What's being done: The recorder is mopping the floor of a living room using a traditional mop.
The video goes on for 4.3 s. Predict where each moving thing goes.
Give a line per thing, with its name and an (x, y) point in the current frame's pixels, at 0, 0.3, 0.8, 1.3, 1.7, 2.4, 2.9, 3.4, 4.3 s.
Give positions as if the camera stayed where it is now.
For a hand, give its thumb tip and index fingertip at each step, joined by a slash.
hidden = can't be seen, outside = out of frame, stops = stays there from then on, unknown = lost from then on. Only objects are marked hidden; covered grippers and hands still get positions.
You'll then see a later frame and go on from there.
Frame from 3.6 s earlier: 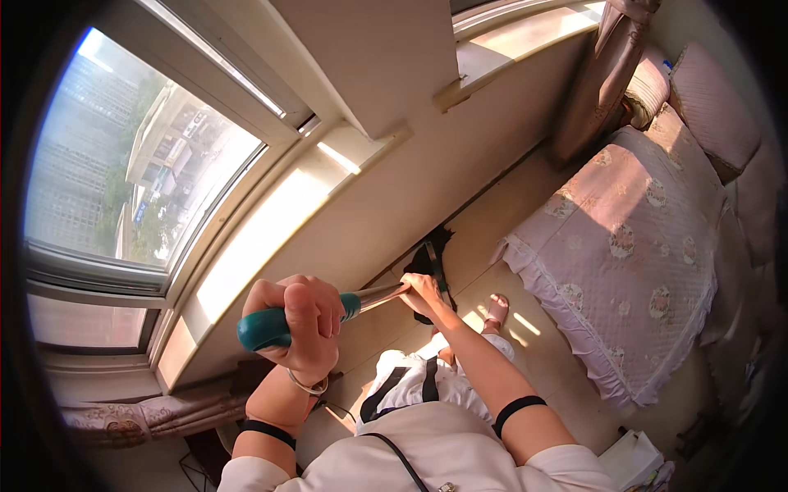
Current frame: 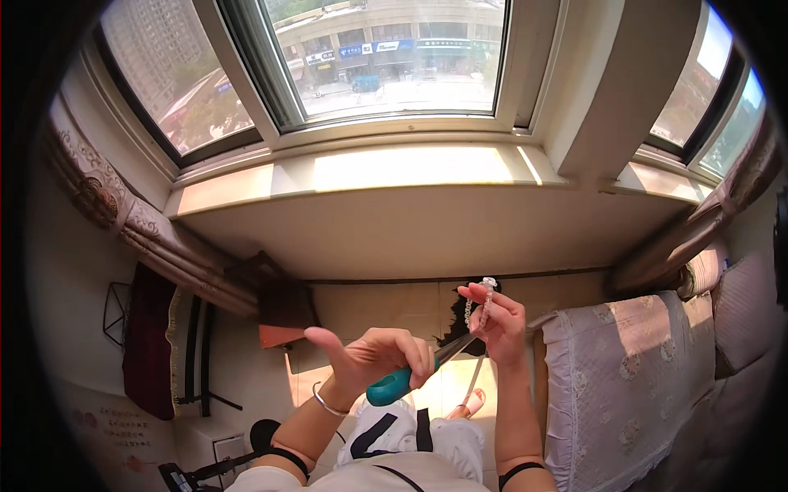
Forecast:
mop with teal grip and dark strings: (451, 349) (436, 361) (506, 355) (477, 350) (464, 352) (481, 387) (496, 382) (432, 356) (314, 353)
left hand: (309, 329)/(416, 374) (458, 315)/(460, 324) (515, 291)/(534, 266) (547, 265)/(505, 194) (520, 259)/(485, 225) (516, 301)/(513, 293) (525, 304)/(515, 290) (430, 332)/(429, 321) (129, 397)/(144, 402)
right hand: (489, 306)/(479, 287) (471, 318)/(455, 298) (543, 303)/(513, 296) (488, 329)/(478, 313) (473, 329)/(466, 324) (491, 357)/(506, 344) (548, 368)/(546, 346) (443, 333)/(434, 337) (272, 367)/(274, 370)

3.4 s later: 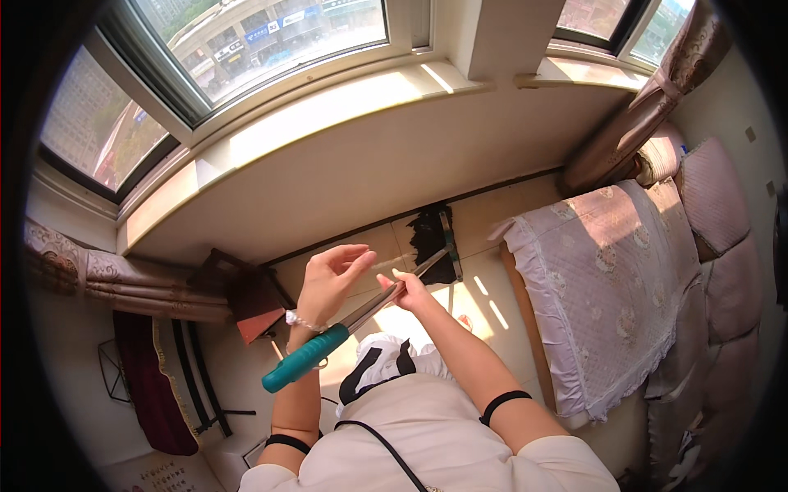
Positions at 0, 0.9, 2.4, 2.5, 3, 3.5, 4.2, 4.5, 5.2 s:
mop with teal grip and dark strings: (392, 293) (284, 328) (420, 358) (394, 334) (404, 303) (457, 442) (472, 341) (488, 283) (554, 463)
left hand: (356, 258)/(358, 249) (139, 438)/(153, 438) (348, 237)/(328, 242) (297, 185)/(277, 194) (292, 86)/(254, 95) (501, 393)/(484, 389) (482, 154)/(454, 147) (447, 109)/(407, 102) (652, 404)/(654, 399)
right hand: (394, 266)/(388, 273) (252, 357)/(254, 360) (404, 343)/(403, 345) (373, 312)/(372, 312) (370, 243)/(367, 245) (451, 417)/(448, 417) (449, 293)/(447, 292) (449, 217)/(447, 218) (552, 427)/(551, 425)

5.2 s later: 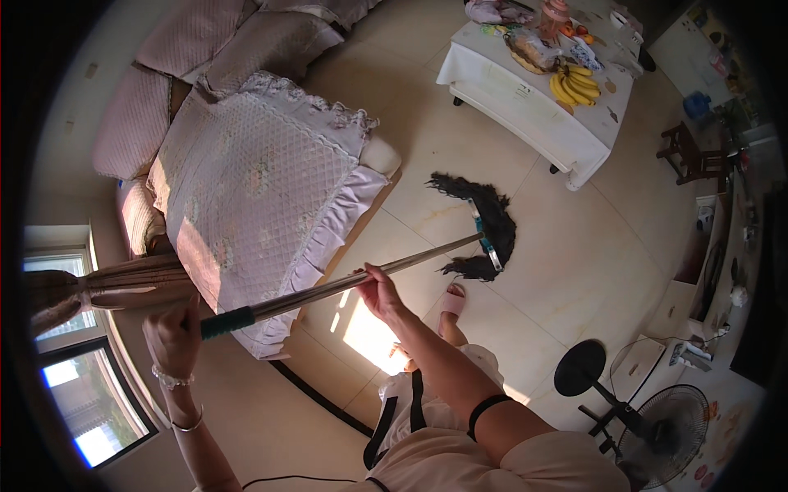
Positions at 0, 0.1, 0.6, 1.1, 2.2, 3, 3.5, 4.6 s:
mop with teal grip and dark strings: (400, 264) (441, 253) (463, 292) (379, 277) (336, 198) (471, 105) (472, 128) (503, 62)
left hand: (192, 302)/(184, 330) (256, 260)/(238, 289) (259, 384)/(256, 403) (138, 365)/(153, 392) (169, 307)/(165, 333) (363, 27)/(333, 29) (213, 77)/(191, 95) outside
right hand: (369, 266)/(367, 271) (423, 249)/(422, 253) (413, 310)/(418, 313) (322, 298)/(320, 301) (318, 227)/(319, 228) (467, 142)/(469, 143) (424, 175)/(428, 174) (481, 99)/(479, 101)

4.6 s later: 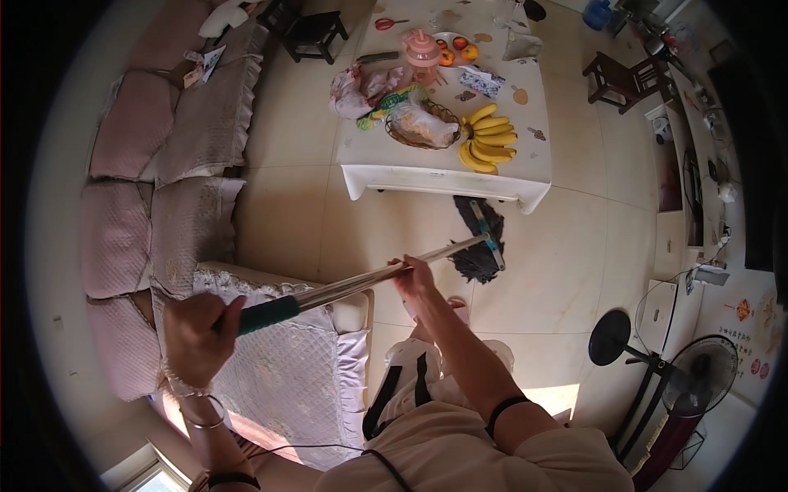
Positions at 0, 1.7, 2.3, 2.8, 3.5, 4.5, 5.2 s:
mop with teal grip and dark strings: (406, 266) (577, 300) (410, 336) (402, 296) (469, 277) (510, 410) (568, 390)
left hand: (238, 302)/(221, 323) (568, 412)/(572, 377) (277, 475)/(259, 483) (263, 420)/(248, 429) (262, 234)/(242, 245) (524, 396)/(525, 381) (577, 390)/(577, 380)
right hand: (405, 256)/(404, 259) (559, 308)/(561, 317) (337, 372)/(337, 373) (334, 326)/(336, 328) (385, 253)/(384, 253) (444, 464)/(442, 466) (514, 437)/(512, 441)

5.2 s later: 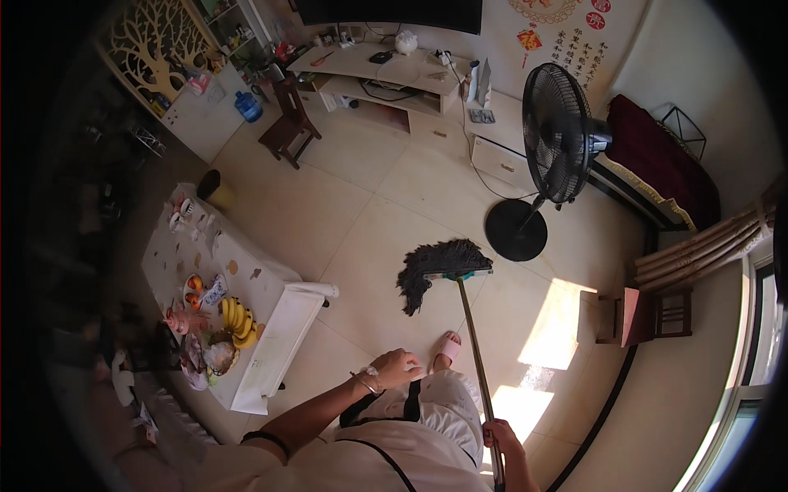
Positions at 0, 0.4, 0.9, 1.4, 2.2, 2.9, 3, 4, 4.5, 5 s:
mop with teal grip and dark strings: (475, 347) (479, 291) (462, 249) (471, 181) (411, 142) (410, 203) (412, 207) (281, 190) (329, 264) (271, 224)
left hand: (421, 371)/(416, 363) (422, 306)/(415, 305) (426, 229)/(418, 231) (381, 194)/(380, 201) (362, 163)/(360, 169) (343, 193)/(340, 200) (342, 195)/(339, 201) (279, 223)/(286, 225) (373, 324)/(414, 354) (299, 248)/(312, 259)
right hand: (485, 427)/(487, 430) (488, 369)/(494, 372) (472, 322)/(473, 327) (513, 225)/(522, 218) (449, 156)/(451, 157) (472, 233)/(487, 234) (470, 233)/(485, 236) (297, 212)/(301, 218) (370, 320)/(380, 322) (294, 249)/(298, 246)

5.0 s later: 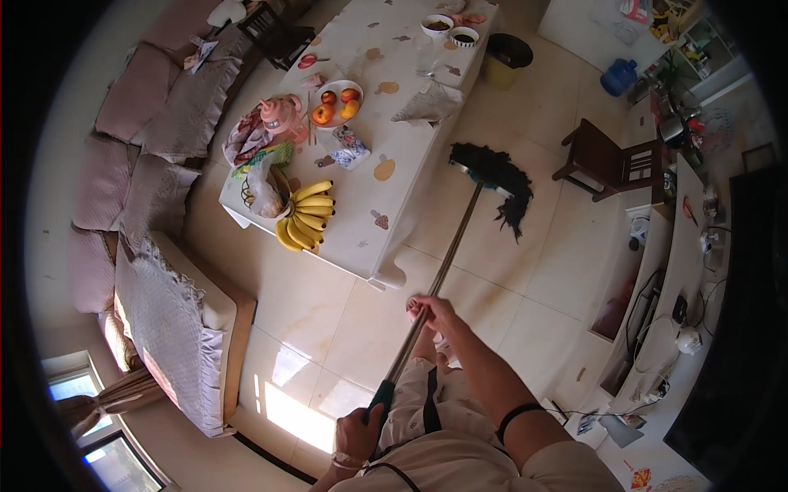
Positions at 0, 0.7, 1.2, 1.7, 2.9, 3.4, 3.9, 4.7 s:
mop with teal grip and dark strings: (443, 271) (396, 308) (459, 206) (424, 231) hidden (603, 55) (650, 66) (625, 389)
small dark wooden chair: (606, 161) (606, 161) (606, 161) (606, 161) (618, 166) (599, 163) (582, 254) (408, 381)
left hand: (380, 407)/(370, 420) (297, 469)/(307, 486) (376, 364)/(388, 389) (232, 395)/(232, 426) unknown
right hand: (419, 293)/(422, 300) (357, 371)/(360, 377) (432, 252)/(435, 256) (348, 294)/(352, 298) (647, 177)/(648, 183) (625, 177)/(623, 186) (598, 260)/(592, 266) (388, 409)/(382, 406)

